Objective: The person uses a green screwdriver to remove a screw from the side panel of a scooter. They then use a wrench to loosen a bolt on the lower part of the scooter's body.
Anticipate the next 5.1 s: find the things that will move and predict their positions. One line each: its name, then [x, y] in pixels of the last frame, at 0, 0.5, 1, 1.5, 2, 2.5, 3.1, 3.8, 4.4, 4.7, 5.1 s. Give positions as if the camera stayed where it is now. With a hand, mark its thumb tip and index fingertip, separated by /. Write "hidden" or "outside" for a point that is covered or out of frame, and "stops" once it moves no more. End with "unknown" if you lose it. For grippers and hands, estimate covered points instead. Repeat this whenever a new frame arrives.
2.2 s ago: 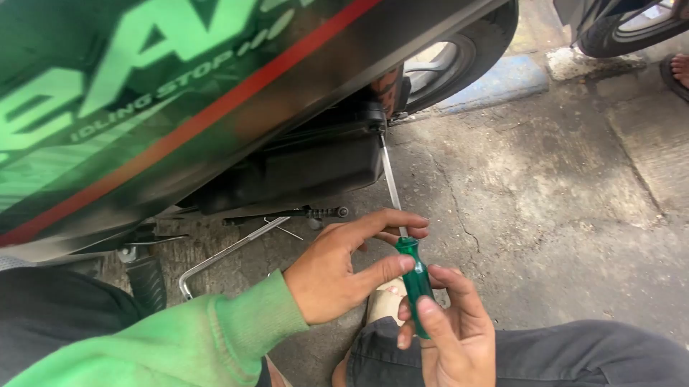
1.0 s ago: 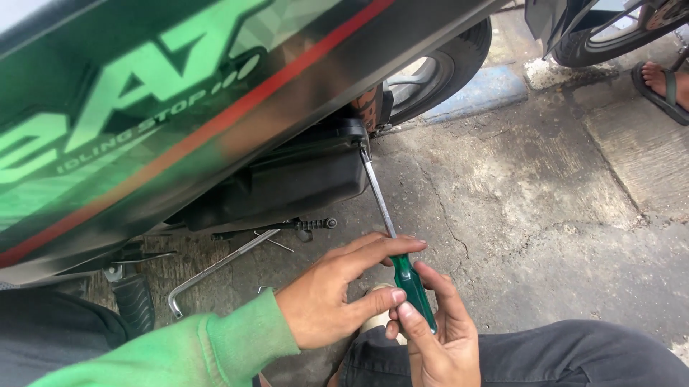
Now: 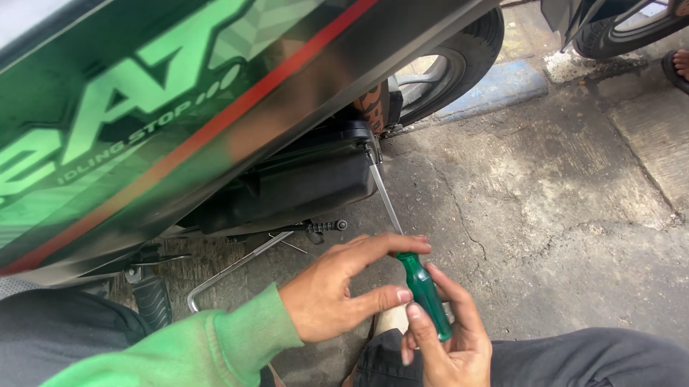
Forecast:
green-handled screwdriver: [405, 252] [407, 256] [400, 255] [402, 255] [397, 254] [390, 255] [392, 254] stops
left hand: [407, 293]/[427, 251] [420, 313]/[438, 256] [413, 290]/[425, 260] [398, 261]/[399, 238] [389, 261]/[401, 247] [399, 271]/[409, 264] [391, 266]/[404, 259] [393, 268]/[404, 259] [391, 267]/[401, 251] [401, 284]/[416, 265] [395, 267]/[403, 247]
right hand: [411, 310]/[432, 269] [418, 321]/[444, 282] [439, 305]/[420, 263] [443, 307]/[434, 257] [452, 307]/[418, 262] [430, 306]/[424, 263] [436, 296]/[396, 275] [428, 305]/[405, 267] [431, 308]/[417, 261] [414, 310]/[411, 267] [404, 317]/[400, 292]

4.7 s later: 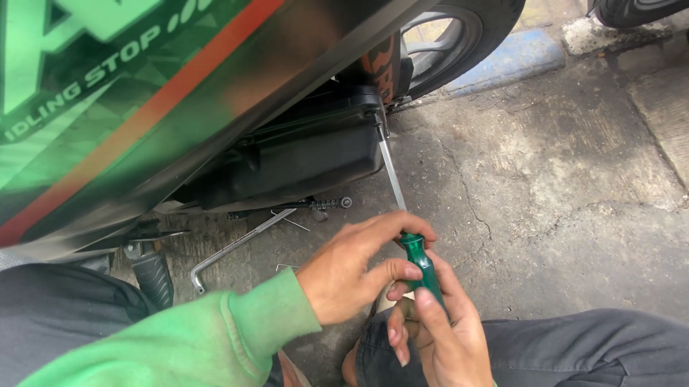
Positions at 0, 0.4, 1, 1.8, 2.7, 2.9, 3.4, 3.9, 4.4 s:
left hand: [414, 262]/[430, 243] [408, 244]/[417, 223] [422, 259]/[435, 237] [416, 241]/[431, 232] [416, 254]/[427, 237] [409, 248]/[421, 239] [411, 247]/[427, 225] stops
right hand: [425, 289]/[422, 246] [414, 297]/[410, 271] [409, 295]/[417, 256] [405, 300]/[436, 264] [405, 305]/[437, 260] [435, 284]/[420, 244] [418, 292]/[429, 248] [426, 286]/[422, 250] [428, 288]/[425, 251]

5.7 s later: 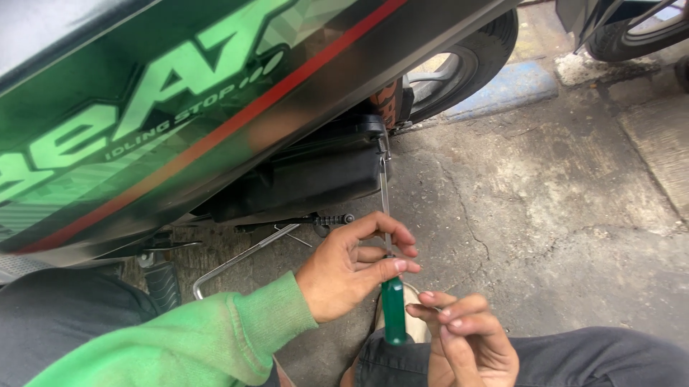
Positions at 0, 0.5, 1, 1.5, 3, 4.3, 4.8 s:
green-handled screwdriver: [390, 258] [391, 271] [366, 265] [365, 256] [366, 262] stops
short metal screw: [380, 141] [380, 141] [378, 143] [378, 144] [515, 218] [539, 203] [539, 208]
left hand: [407, 265]/[407, 246] [390, 300]/[397, 298] [363, 295]/[358, 286] [366, 288]/[361, 280] [367, 294]/[359, 284] stops
right hand: [446, 329]/[449, 331] [426, 285]/[421, 272] [370, 149]/[382, 150] [382, 153]/[378, 162] [546, 223]/[532, 215] [575, 226]/[553, 172] [579, 235]/[550, 173]

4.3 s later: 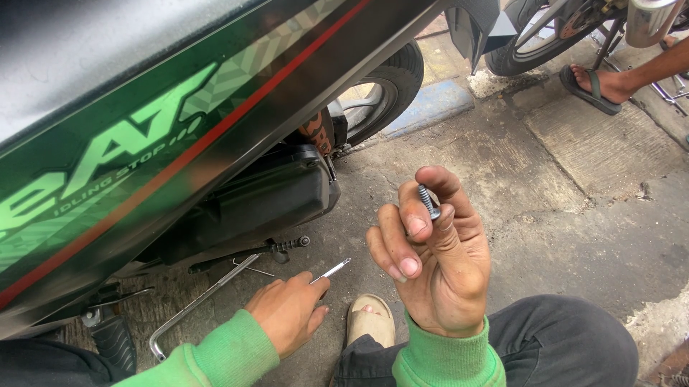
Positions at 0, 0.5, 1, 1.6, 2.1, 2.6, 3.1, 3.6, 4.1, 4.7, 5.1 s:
green-handled screwdriver: [319, 279] [319, 280] [319, 281] [318, 280] [318, 281] [309, 251] [263, 260] [278, 274] [288, 265] [278, 251] [282, 254]
short metal screw: [427, 201] [427, 204] [426, 207] [418, 203] [408, 224] [398, 259] [347, 266] [327, 247] [330, 256] [333, 264] [332, 265]
left hand: [325, 309]/[318, 299] [325, 309]/[319, 297] [325, 309]/[318, 299] [324, 310]/[317, 298] [324, 309]/[319, 297] [335, 280]/[332, 282] [308, 281]/[312, 275] [293, 266]/[288, 273] [303, 281]/[296, 280] [298, 282]/[301, 272] [300, 285]/[299, 274]
right hand: [441, 214]/[421, 177] [444, 220]/[419, 178] [441, 223]/[415, 182] [430, 217]/[412, 180] [406, 246]/[410, 210] [362, 272]/[386, 255] [318, 285]/[341, 270] [303, 259]/[322, 258] [298, 293]/[278, 282] [315, 287]/[325, 272] [313, 286]/[328, 274]

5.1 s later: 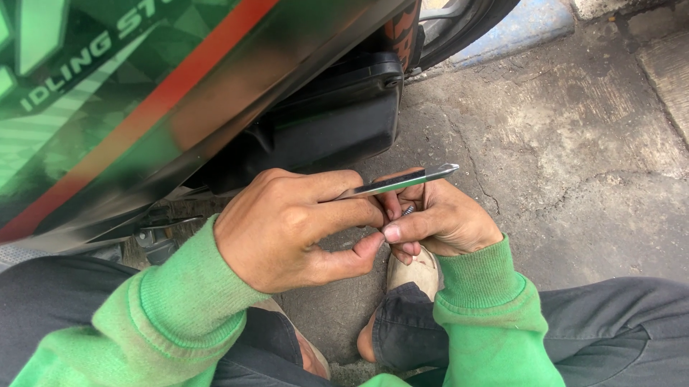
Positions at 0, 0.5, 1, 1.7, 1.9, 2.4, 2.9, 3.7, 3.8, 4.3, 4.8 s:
green-handled screwdriver: [357, 192] [354, 178] [349, 191] [318, 166] [327, 177] [325, 203] [336, 208] [305, 219] [305, 220] [305, 219] [287, 225]
short metal screw: [408, 211] hidden hidden [392, 189] stops
left hand: [378, 234]/[378, 220] [364, 218]/[349, 211] [356, 230]/[341, 223] [334, 215]/[327, 192] [344, 231]/[345, 202] [347, 220]/[357, 220] [346, 232]/[357, 216] [303, 205]/[303, 216] [301, 204]/[301, 214] [304, 204]/[302, 214] [301, 202]/[295, 214]
right hand: [386, 234]/[403, 221] [410, 206]/[419, 204] [411, 213]/[405, 212] [403, 207]/[402, 215] [410, 241]/[409, 243] [406, 255]/[405, 249] [359, 250]/[344, 261] [309, 258]/[307, 261] [307, 257]/[304, 262] [311, 258]/[302, 262] [287, 256]/[280, 278]

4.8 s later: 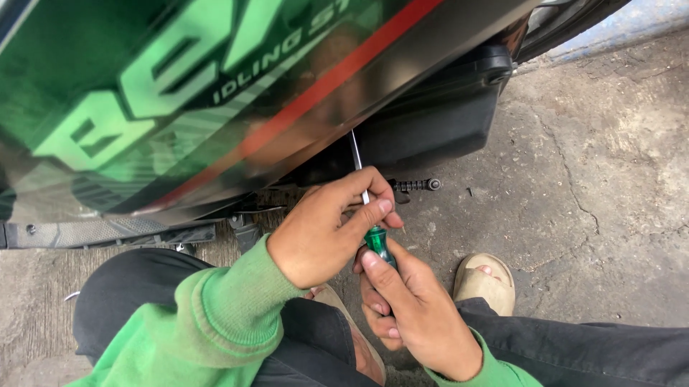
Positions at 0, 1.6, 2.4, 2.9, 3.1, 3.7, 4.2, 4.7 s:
green-handled screwdriver: [371, 224] [462, 243] [614, 290] [375, 254] [360, 262] [370, 265] [372, 258] [343, 253]
left hand: [390, 202]/[382, 213] [477, 209]/[486, 186] [650, 217]/[640, 205] [383, 205]/[375, 218] [383, 220]/[385, 237] [399, 331]/[418, 297] [365, 318]/[384, 241] [337, 245]/[336, 223]
right hand: [368, 254]/[358, 276] [480, 245]/[457, 278] [613, 332]/[569, 299] [408, 272]/[340, 258] [384, 283]/[345, 260] [387, 271]/[357, 291] [379, 266]/[366, 314] [346, 235]/[331, 224]

